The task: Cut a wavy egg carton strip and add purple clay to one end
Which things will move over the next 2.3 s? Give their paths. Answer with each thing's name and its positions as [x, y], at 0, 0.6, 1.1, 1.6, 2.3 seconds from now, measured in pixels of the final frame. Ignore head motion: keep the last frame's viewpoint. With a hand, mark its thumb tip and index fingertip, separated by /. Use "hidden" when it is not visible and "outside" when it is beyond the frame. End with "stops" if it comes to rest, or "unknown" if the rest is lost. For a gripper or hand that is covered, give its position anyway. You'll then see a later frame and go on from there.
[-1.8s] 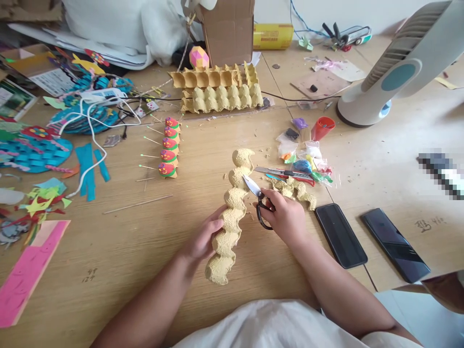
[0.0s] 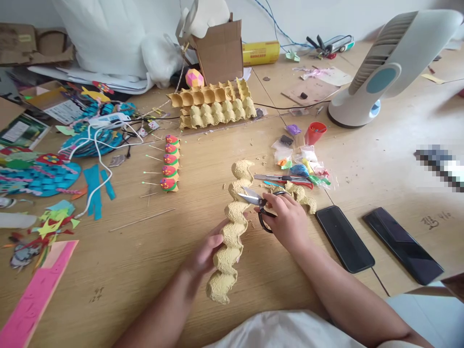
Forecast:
black-handled scissors: [263, 205] [265, 206] [261, 206] [262, 206] [273, 206]

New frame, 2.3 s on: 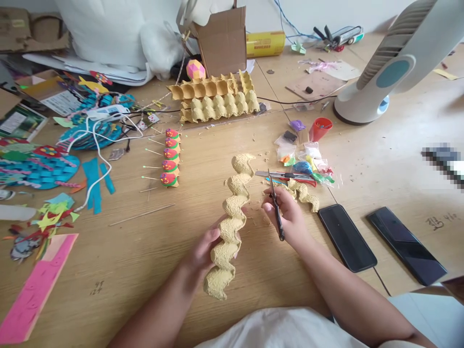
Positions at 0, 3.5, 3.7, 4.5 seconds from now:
wavy yellow egg carton strip: [231, 222] hidden [264, 210] [221, 198]
black-handled scissors: [276, 204] hidden [293, 195] [267, 198]
left hand: [220, 227]/[243, 214] [254, 196]/[248, 174] [231, 200]/[235, 195] [216, 202]/[215, 192]

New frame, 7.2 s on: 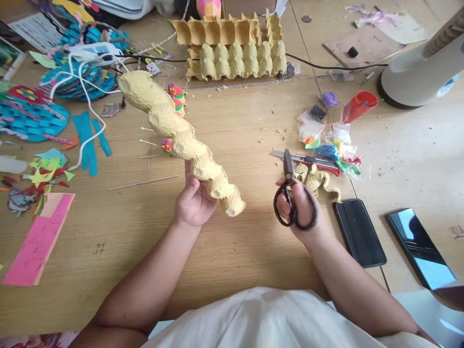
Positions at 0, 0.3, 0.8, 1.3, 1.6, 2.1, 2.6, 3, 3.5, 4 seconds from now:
wavy yellow egg carton strip: [187, 146] [192, 148] [222, 163] [229, 178] [230, 184] [229, 192] [227, 217] [229, 214] [342, 193] [236, 182]
black-handled scissors: [292, 189] [299, 186] [272, 191] [277, 191] [277, 193] [274, 191] [283, 191] stops
left hand: [196, 172]/[192, 154] [199, 172]/[197, 155] [218, 184]/[215, 163] [223, 180]/[223, 168] [224, 179]/[223, 167] [219, 185]/[227, 170] [204, 197]/[209, 194] [200, 181]/[213, 176] [225, 191]/[234, 181] [232, 185]/[238, 178]
right hand: [293, 182]/[277, 186] [306, 168]/[287, 179] [273, 198]/[273, 182] [275, 196]/[281, 180] [274, 198]/[279, 185] [276, 197]/[279, 181] [287, 190]/[284, 202] [317, 211]/[293, 206] [322, 250]/[313, 241] [279, 200]/[256, 204]

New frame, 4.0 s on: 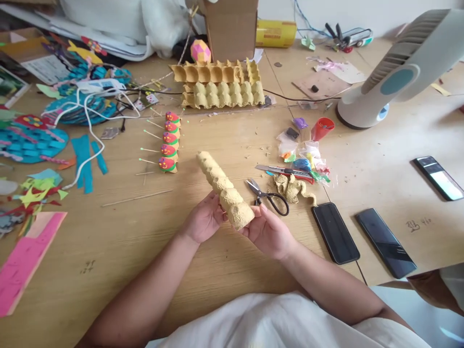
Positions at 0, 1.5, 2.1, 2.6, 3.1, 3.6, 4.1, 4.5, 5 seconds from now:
wavy yellow egg carton strip: [223, 189] [230, 178] [233, 178] [232, 182] stops
black-handled scissors: [268, 197] [268, 197] [268, 197] [268, 197] [268, 197] [262, 196] [263, 198] [349, 175] [336, 183]
left hand: [221, 194]/[227, 188] [228, 198]/[223, 181] [232, 204]/[233, 207] [228, 203]/[228, 204] [262, 198]/[262, 202] [252, 181]/[255, 177] [214, 212]/[214, 199] [213, 214]/[214, 204] [213, 214]/[216, 204]
right hand: [260, 203]/[242, 208] [242, 219]/[243, 202] [241, 218]/[242, 202] [232, 228]/[232, 212] [228, 262]/[242, 260] [257, 209]/[258, 206] [272, 206]/[264, 194] [348, 187]/[347, 175] [340, 188]/[337, 182]

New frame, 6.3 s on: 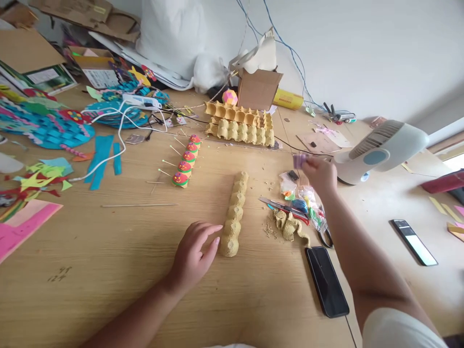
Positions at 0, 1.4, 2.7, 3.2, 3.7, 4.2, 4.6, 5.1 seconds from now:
small bag of purple clay: hidden [246, 257] [235, 244] stops
left hand: [214, 238]/[222, 228] [234, 263]/[238, 261] [235, 265]/[238, 263] [235, 265]/[238, 260] [237, 267]/[236, 263] [237, 267]/[234, 261] [234, 265]/[235, 261] [232, 260]/[233, 262]

